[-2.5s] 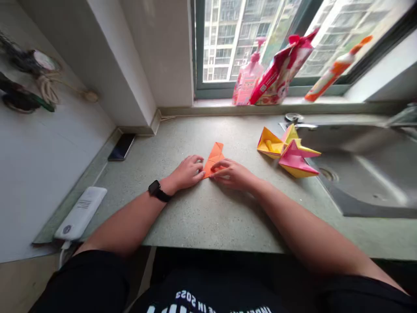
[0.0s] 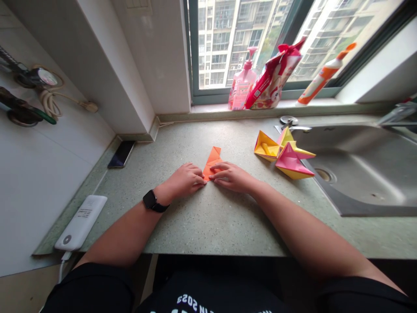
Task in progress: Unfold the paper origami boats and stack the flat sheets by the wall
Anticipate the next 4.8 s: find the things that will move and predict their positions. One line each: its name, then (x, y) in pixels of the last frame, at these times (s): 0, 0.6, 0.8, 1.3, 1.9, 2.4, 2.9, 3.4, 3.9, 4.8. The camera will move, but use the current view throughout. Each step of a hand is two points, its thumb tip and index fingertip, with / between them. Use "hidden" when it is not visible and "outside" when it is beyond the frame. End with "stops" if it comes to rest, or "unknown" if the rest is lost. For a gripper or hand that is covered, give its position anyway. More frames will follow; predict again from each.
orange folded paper: (212, 163) (212, 175) (206, 172) (200, 176) (201, 173) (202, 172) (203, 169) stops
left hand: (204, 185)/(205, 187) (193, 174)/(198, 179) (187, 170)/(194, 170) (192, 170)/(194, 160) (201, 178)/(202, 163) (202, 175)/(208, 176) (205, 179)/(211, 179) (204, 179)/(212, 180) (205, 182)/(212, 182) (206, 184)/(213, 184)
right hand: (214, 182)/(208, 181) (220, 170)/(215, 170) (217, 174)/(213, 174) (213, 193)/(205, 181) (213, 185)/(212, 183) (213, 182)/(212, 184) (216, 177)/(215, 179) (217, 178)/(215, 180) (217, 173)/(217, 177) (213, 178)/(211, 169)

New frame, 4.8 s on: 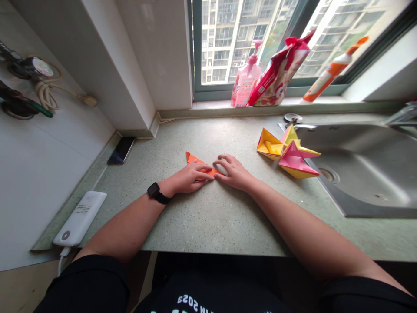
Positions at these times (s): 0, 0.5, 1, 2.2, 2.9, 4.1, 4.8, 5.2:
orange folded paper: (202, 164) (202, 165) (202, 171) (202, 170) (205, 170) (219, 174) stops
left hand: (207, 182)/(214, 182) (208, 182)/(214, 182) (192, 160)/(195, 156) (195, 167)/(194, 156) (196, 166)/(196, 150) (207, 180)/(209, 182) (207, 180)/(215, 177) (206, 180)/(213, 174)
right hand: (214, 176)/(212, 166) (218, 177)/(218, 159) (221, 176)/(217, 163) (221, 173)/(214, 168) (226, 156)/(221, 154) (227, 152)/(220, 156) (220, 161)/(219, 157) (218, 170)/(216, 160)

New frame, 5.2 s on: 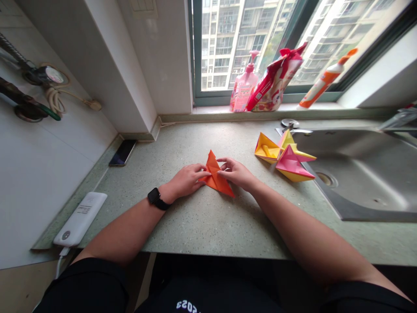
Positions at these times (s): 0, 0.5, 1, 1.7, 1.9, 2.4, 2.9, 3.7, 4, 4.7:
orange folded paper: (216, 177) (212, 169) (210, 171) (217, 176) (214, 175) (213, 172) (213, 169) (215, 177) (218, 176) (213, 180)
left hand: (205, 182)/(212, 177) (213, 180)/(211, 160) (215, 182)/(211, 161) (213, 183)/(209, 159) (208, 176)/(210, 157) (199, 170)/(211, 162) (196, 167)/(206, 162) (208, 176)/(217, 165) (209, 182)/(221, 178) (215, 188)/(216, 175)
right hand: (217, 173)/(215, 163) (212, 176)/(210, 164) (208, 186)/(208, 161) (217, 176)/(208, 160) (219, 171)/(210, 159) (223, 167)/(214, 158) (228, 167)/(214, 159) (223, 170)/(214, 161) (229, 165)/(218, 157) (214, 175)/(209, 167)

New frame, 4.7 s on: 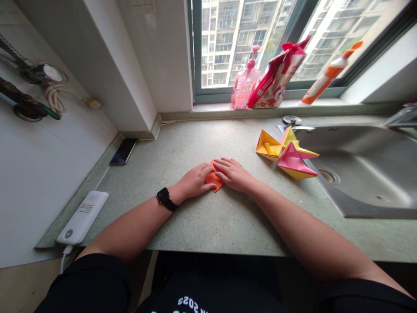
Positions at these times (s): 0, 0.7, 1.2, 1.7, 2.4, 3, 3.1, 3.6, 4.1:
left hand: (216, 186)/(218, 173) (217, 184)/(216, 164) (217, 185)/(216, 163) (213, 181)/(214, 164) (208, 173)/(205, 161) (222, 188)/(217, 164) (221, 188)/(217, 164) (217, 184)/(216, 165) (214, 187)/(217, 172)

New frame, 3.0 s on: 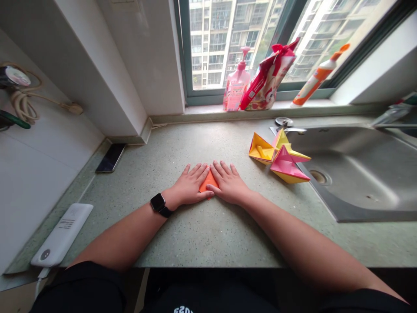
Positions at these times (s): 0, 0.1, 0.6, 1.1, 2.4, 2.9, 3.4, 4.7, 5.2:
orange folded paper: (209, 182) (209, 182) (209, 181) (208, 182) (208, 186) (207, 187) (207, 192) (206, 190) (205, 188)
left hand: (214, 194)/(210, 169) (214, 195)/(209, 169) (209, 191)/(208, 170) (206, 194)/(209, 178) (201, 192)/(202, 195) (200, 191)/(203, 192) (198, 188)/(200, 190) (199, 183)/(205, 181) (200, 184)/(205, 182)

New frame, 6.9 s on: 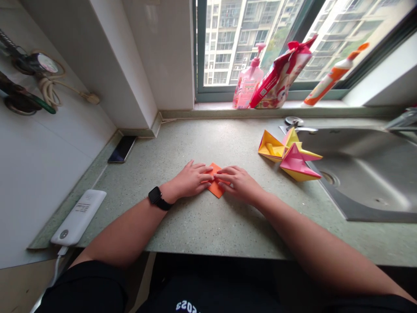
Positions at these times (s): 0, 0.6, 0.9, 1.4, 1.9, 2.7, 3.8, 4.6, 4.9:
orange folded paper: (216, 181) (212, 180) (211, 180) (214, 180) (215, 179) (217, 178) (216, 163) (224, 170) (221, 169)
left hand: (209, 184)/(214, 183) (202, 183)/(201, 185) (195, 181)/(192, 186) (209, 191)/(216, 181) (200, 186)/(202, 185) (208, 189)/(212, 185) (202, 169)/(202, 173) (212, 176)/(208, 167) (206, 171)/(206, 172)
right hand: (219, 184)/(212, 180) (219, 183)/(212, 180) (219, 183)/(212, 181) (220, 185)/(213, 183) (233, 182)/(230, 186) (228, 177)/(226, 172) (226, 176)/(231, 155) (228, 171)/(226, 173) (228, 171)/(224, 173)

